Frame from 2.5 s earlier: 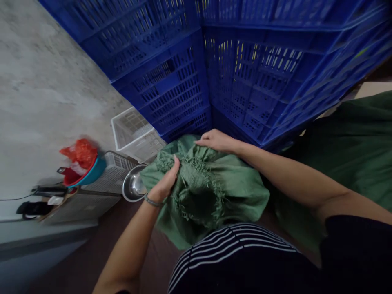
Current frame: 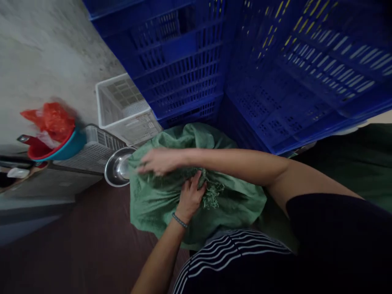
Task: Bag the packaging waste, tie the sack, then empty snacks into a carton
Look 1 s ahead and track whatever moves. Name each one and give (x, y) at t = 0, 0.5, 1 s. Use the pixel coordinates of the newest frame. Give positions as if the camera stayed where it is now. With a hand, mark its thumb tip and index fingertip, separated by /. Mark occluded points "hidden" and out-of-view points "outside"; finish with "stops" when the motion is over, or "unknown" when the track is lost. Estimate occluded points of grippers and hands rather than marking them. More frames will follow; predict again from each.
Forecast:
left hand: (199, 188)/(205, 183) (191, 196)/(197, 192) unknown
right hand: (146, 156)/(151, 160) (167, 195)/(171, 192) (189, 160)/(199, 164)

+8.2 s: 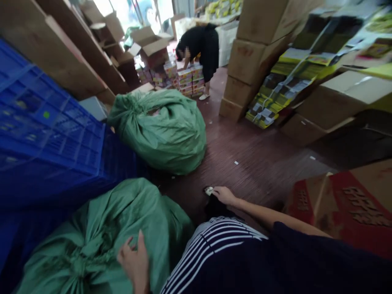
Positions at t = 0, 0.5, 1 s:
left hand: (140, 230)/(134, 234) (180, 133)/(168, 129) (169, 127)/(164, 131)
right hand: (211, 191)/(212, 195) (235, 154)/(237, 157) (238, 139)/(239, 143)

